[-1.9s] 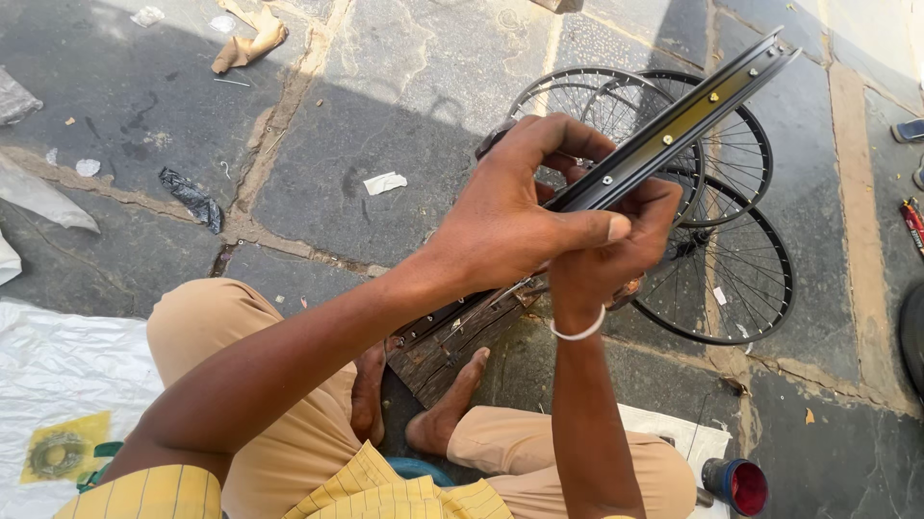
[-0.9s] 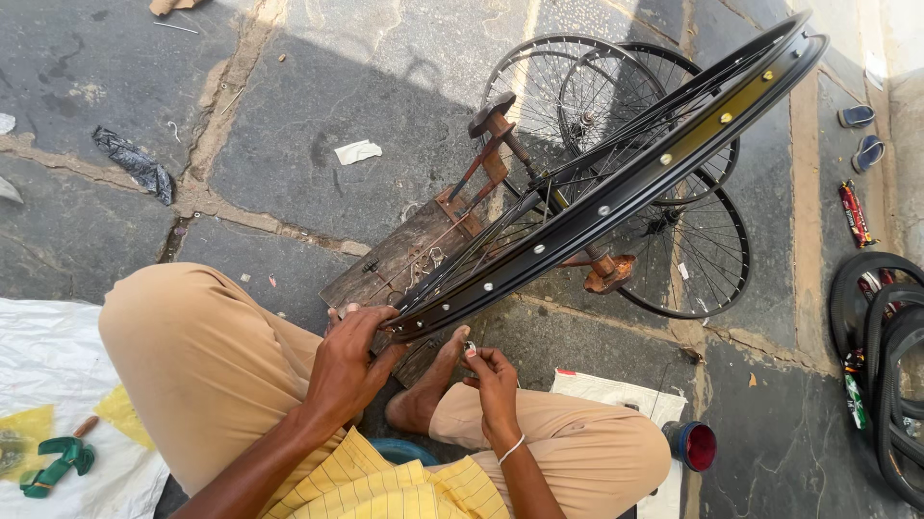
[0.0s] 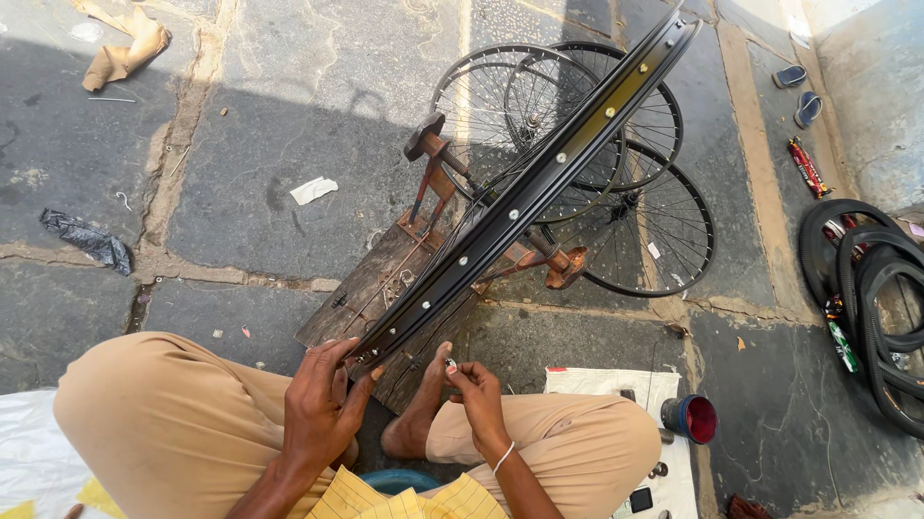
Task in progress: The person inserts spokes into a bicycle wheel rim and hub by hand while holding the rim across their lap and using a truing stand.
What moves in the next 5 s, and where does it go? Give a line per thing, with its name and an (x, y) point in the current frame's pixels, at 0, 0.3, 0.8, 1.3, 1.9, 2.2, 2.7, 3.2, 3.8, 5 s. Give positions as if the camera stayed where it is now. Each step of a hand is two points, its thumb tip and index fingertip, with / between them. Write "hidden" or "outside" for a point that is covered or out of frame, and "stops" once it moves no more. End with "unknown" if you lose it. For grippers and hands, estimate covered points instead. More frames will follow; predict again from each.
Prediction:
small metal spoke key: (450, 365) (451, 365) (451, 364) (450, 363) (498, 330) (493, 333) (487, 336) (515, 254) hidden hidden
left hand: (369, 375)/(352, 338) (368, 374)/(350, 340) (368, 372)/(347, 328) (366, 372)/(352, 337) (366, 375)/(346, 338) (371, 376)/(350, 337) (361, 380)/(345, 341) (490, 299)/(462, 158) (513, 278)/(493, 213) (470, 231)/(450, 161)
right hand: (453, 369)/(450, 372) (451, 369)/(448, 373) (452, 369)/(448, 374) (452, 367)/(448, 372) (497, 337)/(493, 335) (489, 342)/(491, 336) (481, 347)/(483, 342) (504, 251)/(525, 224) (499, 266)/(532, 231) (546, 219)/(532, 207)

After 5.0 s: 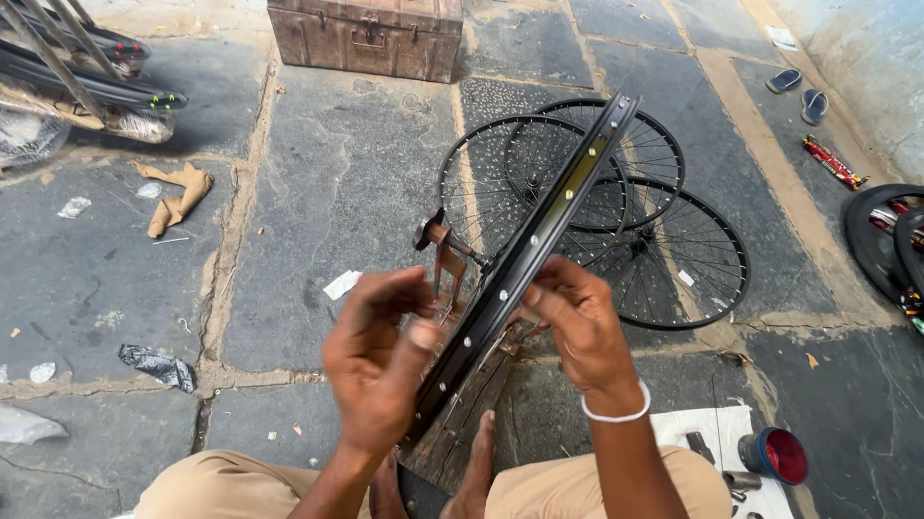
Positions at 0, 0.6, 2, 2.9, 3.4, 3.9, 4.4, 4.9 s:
left hand: (446, 330)/(425, 268) (495, 366)/(469, 274) (496, 369)/(482, 342) (494, 379)/(486, 269) (483, 368)/(477, 320) (486, 365)/(481, 317) (488, 360)/(481, 307) (499, 365)/(492, 320)
right hand: (536, 288)/(523, 278) (498, 329)/(508, 302) (508, 319)/(488, 289) (514, 322)/(518, 292) (468, 334)/(502, 295) (520, 282)/(517, 282) (520, 310)/(517, 284) (520, 309)/(520, 287)

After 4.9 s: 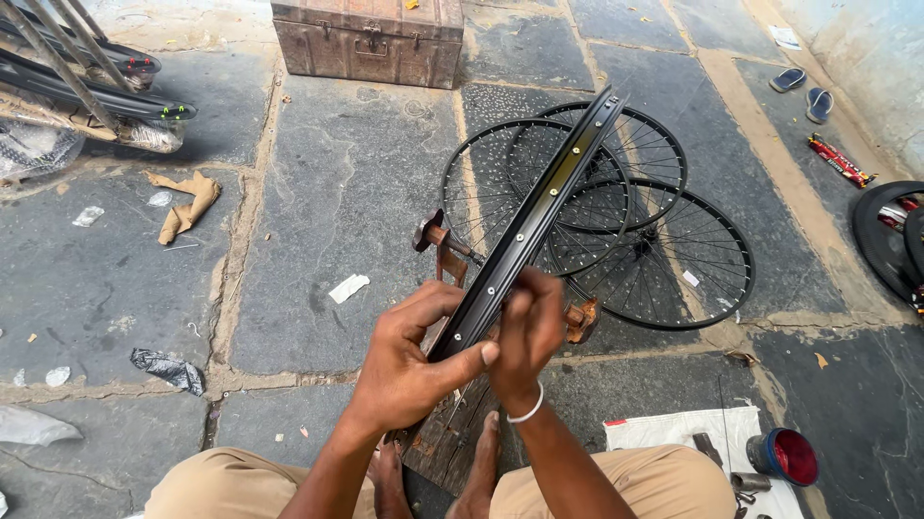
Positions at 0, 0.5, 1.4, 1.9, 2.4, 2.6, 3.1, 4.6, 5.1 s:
black spoked bicycle wheel: (514, 249) (519, 255) (524, 240) (529, 238) (527, 240) (517, 243) (504, 249) (512, 248) (522, 241)
left hand: (495, 354)/(489, 310) (493, 348)/(474, 269) (493, 352)/(474, 279) (495, 343)/(468, 317) (500, 345)/(473, 330) (501, 341)/(463, 322) (486, 360)/(467, 267) (481, 354)/(473, 319) (489, 350)/(472, 310)
right hand: (518, 300)/(519, 279) (518, 302)/(530, 281) (490, 332)/(499, 295) (481, 333)/(483, 294) (485, 310)/(500, 278) (463, 308)/(486, 271) (526, 285)/(531, 270) (524, 298)/(490, 282) (516, 305)/(500, 289)

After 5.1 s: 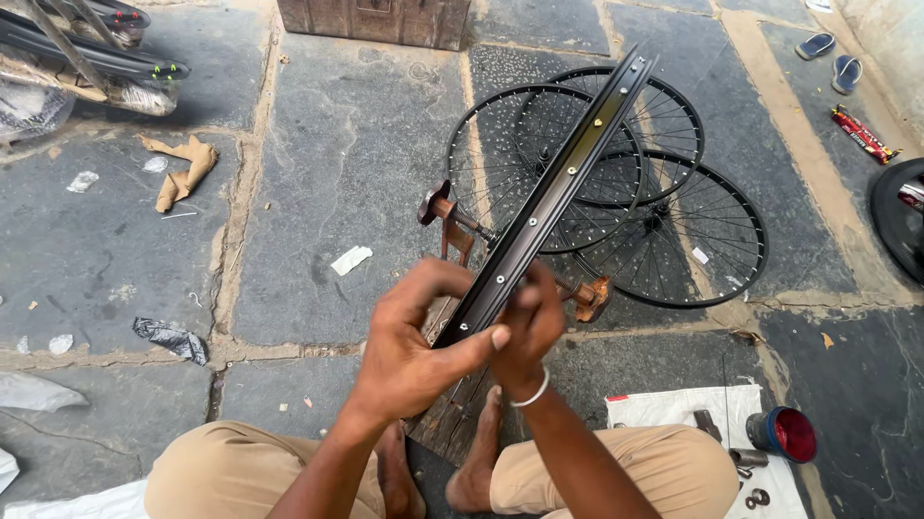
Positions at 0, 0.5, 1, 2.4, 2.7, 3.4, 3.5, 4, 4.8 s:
left hand: (498, 335)/(480, 293) (500, 336)/(485, 305) (483, 323)/(469, 265) (506, 335)/(474, 251) (505, 331)/(468, 242) (504, 332)/(474, 243) (504, 334)/(470, 242) (505, 328)/(466, 260) (504, 330)/(477, 307)
right hand: (525, 287)/(509, 270) (527, 287)/(521, 266) (531, 265)/(525, 244) (513, 291)/(496, 276) (516, 292)/(508, 268) (504, 323)/(506, 281) (512, 295)/(502, 269) (515, 287)/(484, 262) (512, 309)/(507, 274)

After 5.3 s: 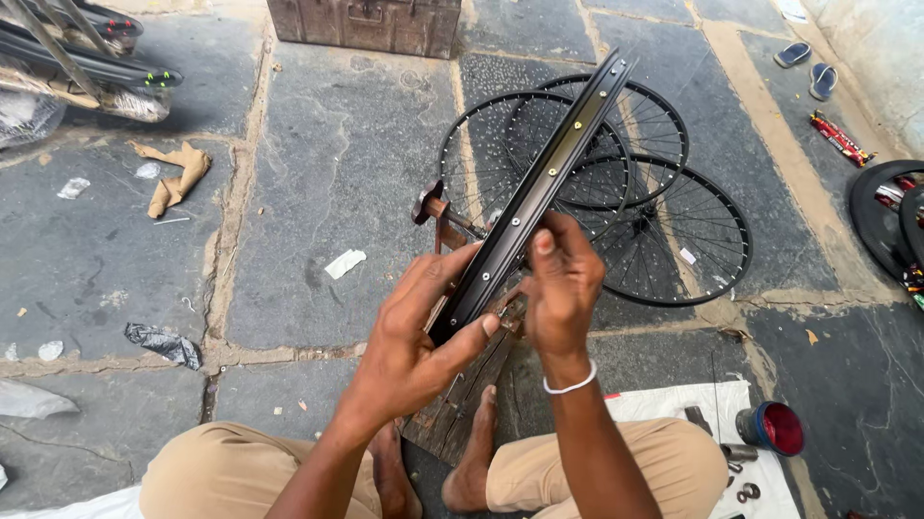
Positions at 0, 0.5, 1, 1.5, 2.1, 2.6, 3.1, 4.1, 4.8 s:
black spoked bicycle wheel: (517, 219) (512, 214) (524, 209) (525, 213) (519, 211) (521, 218) (521, 213) (527, 219) (540, 218)
left hand: (492, 320)/(477, 242) (491, 320)/(476, 236) (496, 325)/(474, 254) (499, 328)/(486, 297) (492, 324)/(470, 257) (496, 326)/(467, 249) (501, 326)/(482, 277) (503, 328)/(484, 230) (504, 326)/(483, 299)
right hand: (540, 230)/(528, 222) (503, 291)/(519, 257) (524, 271)/(497, 262) (500, 288)/(508, 255) (522, 273)/(504, 258) (526, 275)/(509, 267) (486, 285)/(500, 241) (501, 291)/(517, 259) (495, 298)/(500, 264)

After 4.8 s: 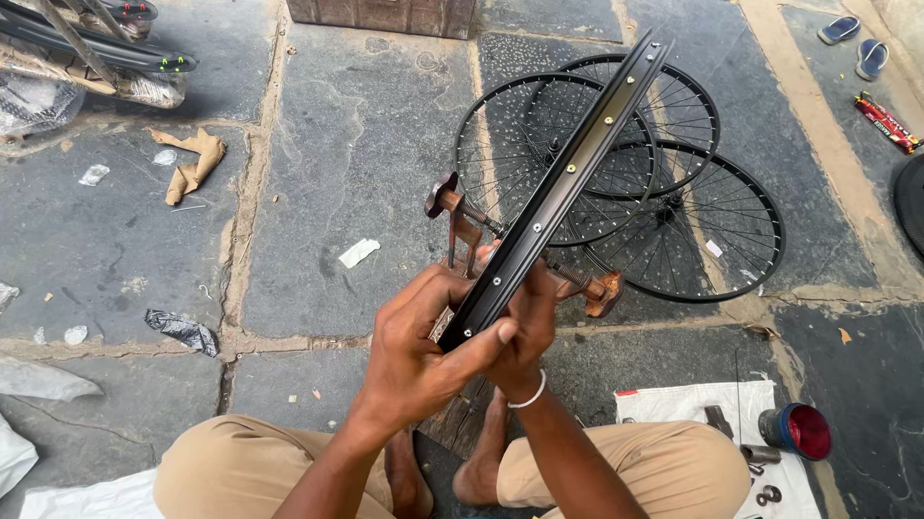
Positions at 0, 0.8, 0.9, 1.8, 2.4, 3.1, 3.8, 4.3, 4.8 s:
black spoked bicycle wheel: (546, 212) (540, 211) (538, 201) (535, 207) (536, 210) (536, 210) (543, 211) (523, 208) (528, 211)
left hand: (507, 327)/(486, 298) (507, 321)/(482, 271) (503, 322)/(482, 287) (438, 298)/(410, 225) (510, 327)/(488, 245) (508, 327)/(485, 289) (514, 330)/(497, 299) (442, 282)/(444, 265) (497, 326)/(473, 237)
right hand: (498, 297)/(504, 260) (498, 284)/(501, 234) (491, 291)/(485, 231) (535, 266)/(541, 245) (518, 301)/(520, 264) (534, 259)/(531, 263) (525, 289)/(524, 254) (524, 270)/(507, 254) (503, 282)/(512, 256)

